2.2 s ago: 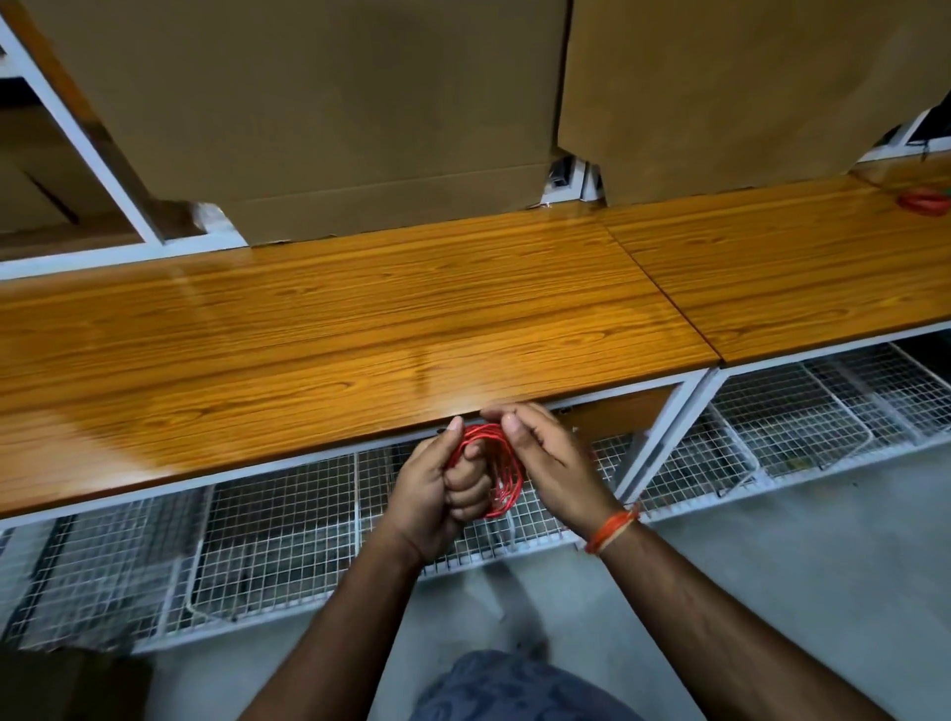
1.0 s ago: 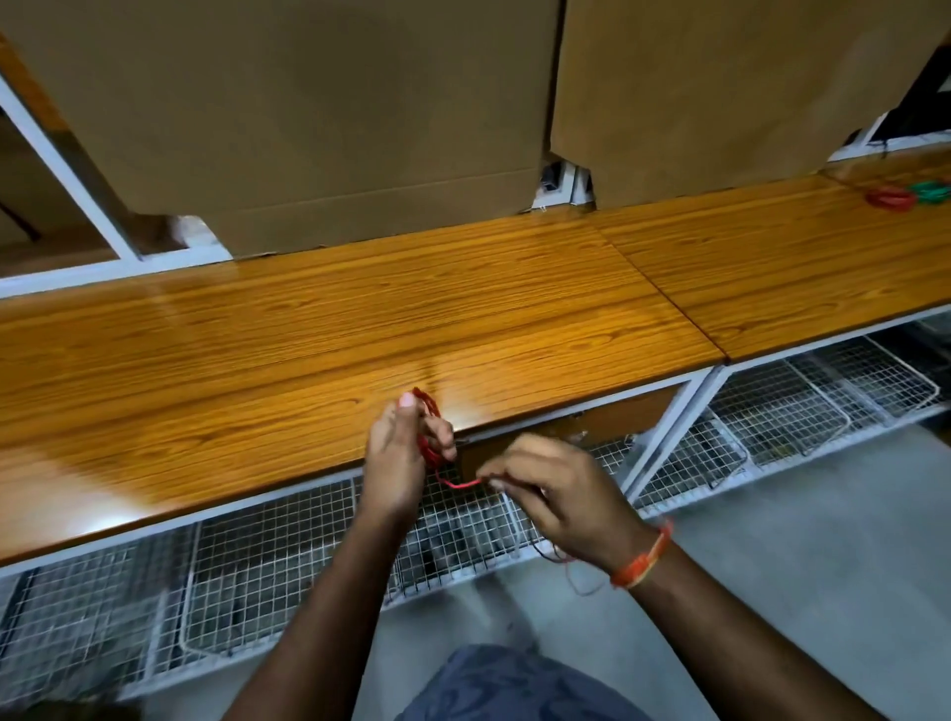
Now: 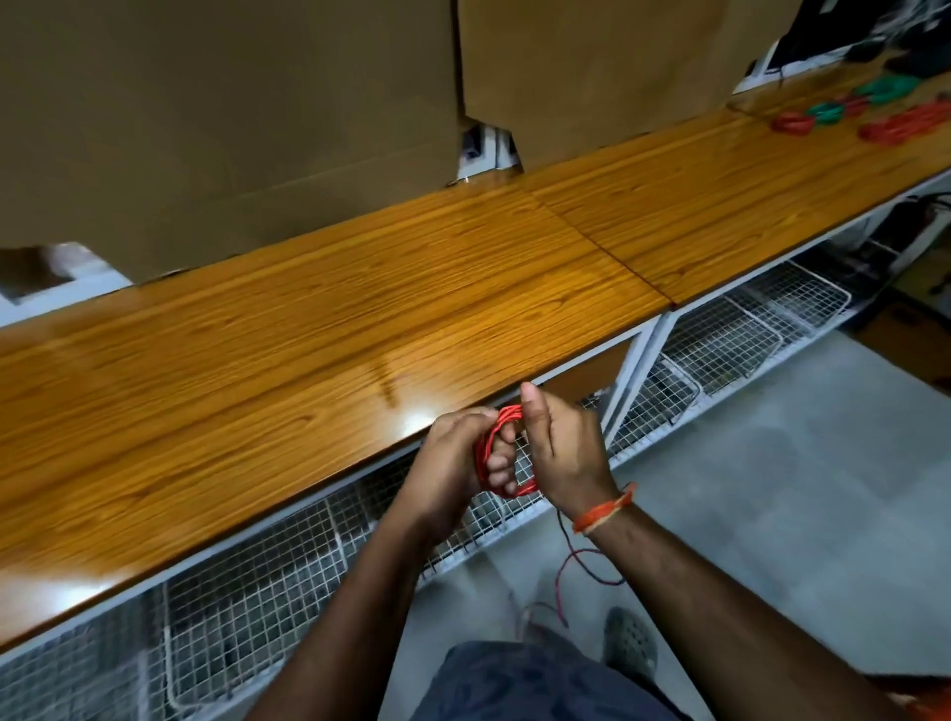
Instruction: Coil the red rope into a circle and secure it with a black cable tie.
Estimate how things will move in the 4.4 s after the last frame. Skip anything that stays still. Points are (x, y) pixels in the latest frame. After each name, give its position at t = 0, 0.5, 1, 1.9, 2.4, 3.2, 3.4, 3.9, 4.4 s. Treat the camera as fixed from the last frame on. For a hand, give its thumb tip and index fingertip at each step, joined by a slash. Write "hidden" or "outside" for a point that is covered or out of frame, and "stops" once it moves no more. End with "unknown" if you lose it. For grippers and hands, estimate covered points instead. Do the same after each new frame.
red rope coil: (507, 449) (622, 362) (652, 320) (699, 335) (697, 316) (631, 252) (606, 251) (614, 255) (800, 229)
left hand: (496, 407)/(515, 437) (592, 324)/(620, 344) (608, 284)/(641, 301) (679, 301)/(710, 321) (684, 275)/(707, 304) (616, 206)/(638, 235) (589, 209)/(606, 232) (584, 220)/(603, 232) (793, 218)/(799, 241)
right hand: (532, 382)/(521, 427) (653, 302)/(635, 363) (680, 297)/(656, 331) (690, 278)/(681, 277) (703, 276)/(696, 306) (664, 187)/(637, 245) (628, 208)/(604, 247) (641, 287)/(635, 289) (800, 250)/(803, 262)

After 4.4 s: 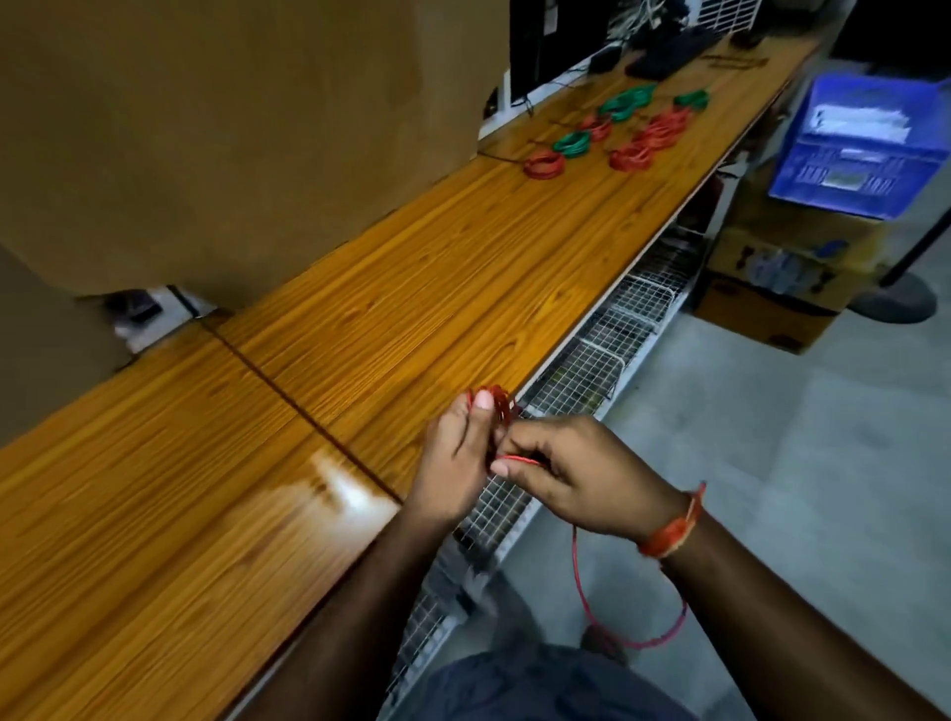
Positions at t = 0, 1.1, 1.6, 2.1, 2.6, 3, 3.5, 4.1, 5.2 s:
red rope coil: (493, 416) (562, 252) (531, 205) (592, 174) (605, 177) (570, 193) (596, 152) (686, 92) (736, 66)
left hand: (487, 393)/(499, 432) (542, 213)/(549, 238) (495, 196)/(517, 193) (581, 167)/(608, 189) (567, 166)/(597, 179) (544, 176)/(556, 180) (591, 130)/(591, 144) (676, 67)/(677, 89) (723, 49)/(726, 63)
right hand: (493, 461)/(507, 469) (594, 240)/(588, 236) (600, 197)/(591, 200) (627, 216)/(649, 221) (594, 154)/(592, 145) (571, 157)/(556, 179) (599, 127)/(605, 150) (687, 77)/(690, 92) (745, 40)/(740, 65)

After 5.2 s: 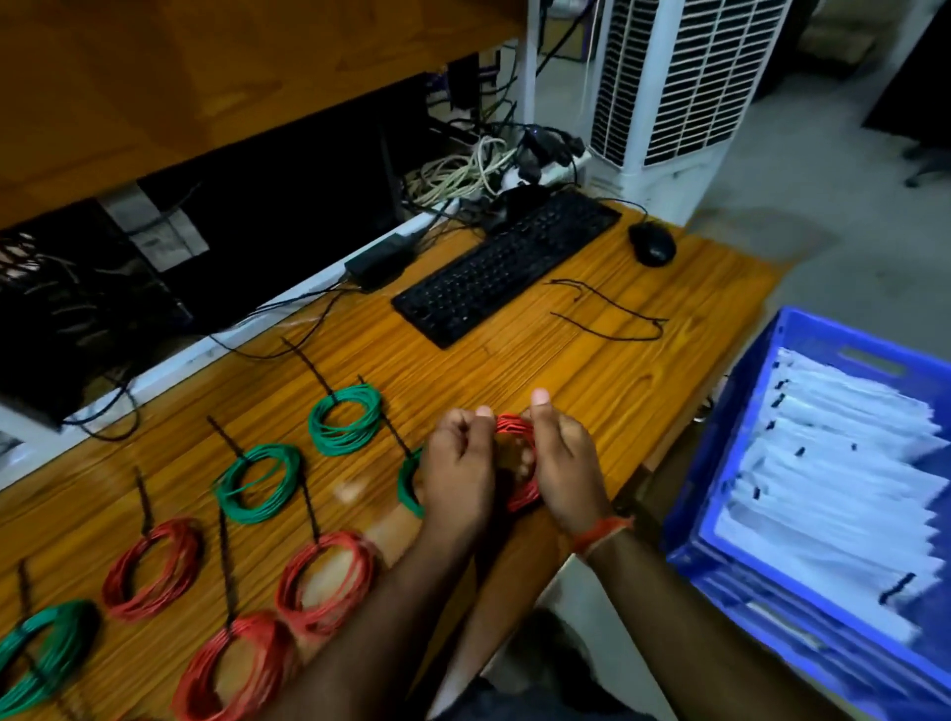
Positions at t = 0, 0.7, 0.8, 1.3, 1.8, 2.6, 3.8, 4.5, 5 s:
red rope coil: (507, 461) (537, 416) (523, 428) outside hidden outside outside outside outside
black cable tie: (609, 336) (581, 345) (558, 356) (224, 638) outside outside outside outside outside
left hand: (485, 403)/(487, 441) (497, 376)/(509, 401) (480, 387)/(492, 417) outside unknown
right hand: (538, 391)/(522, 451) (592, 344)/(587, 338) (567, 352)/(564, 351) (232, 617)/(222, 652) outside outside outside outside outside

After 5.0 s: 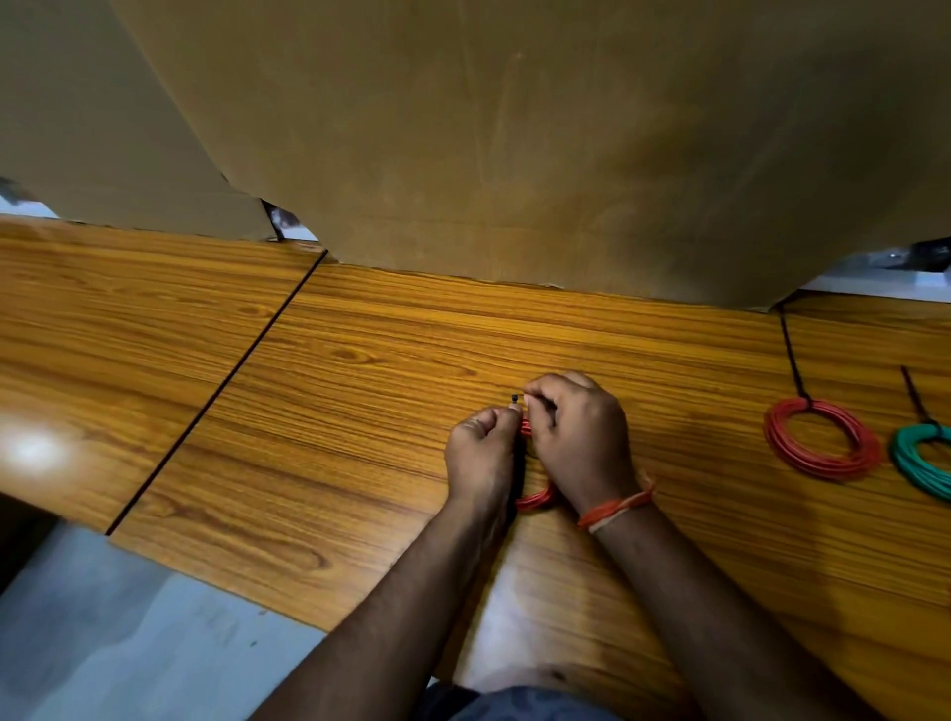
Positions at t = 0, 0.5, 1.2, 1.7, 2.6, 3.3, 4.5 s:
red rope coil: (525, 464) (525, 466) (533, 467) (545, 465) (571, 428) (573, 429) (559, 456)
black cable tie: (532, 406) (532, 408) (530, 406) (548, 399) (593, 373) (591, 374) (577, 399)
left hand: (519, 409)/(520, 438) (516, 406)/(516, 441) (522, 409)/(526, 441) (543, 407)/(552, 415) (565, 353)/(578, 380) (575, 359)/(582, 376) (560, 394)/(571, 404)
right hand: (531, 399)/(527, 395) (525, 400)/(525, 400) (528, 392)/(529, 390) (547, 396)/(538, 392) (604, 343)/(596, 339) (610, 361)/(603, 360) (554, 348)/(565, 373)

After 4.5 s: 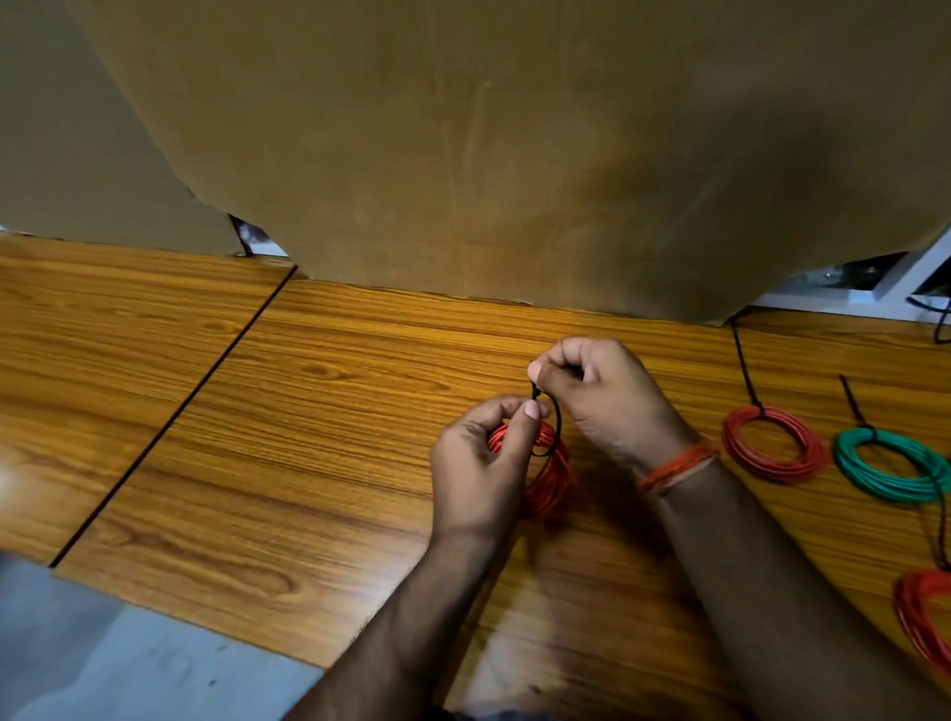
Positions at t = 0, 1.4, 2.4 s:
red rope coil: (530, 467) (477, 482) (574, 504)
black cable tie: (547, 410) (492, 389) (589, 411)
left hand: (531, 405)/(541, 415) (484, 416)/(493, 426) (578, 444)/(597, 459)
right hand: (525, 361)/(535, 385) (494, 319)/(486, 329) (649, 386)/(662, 372)

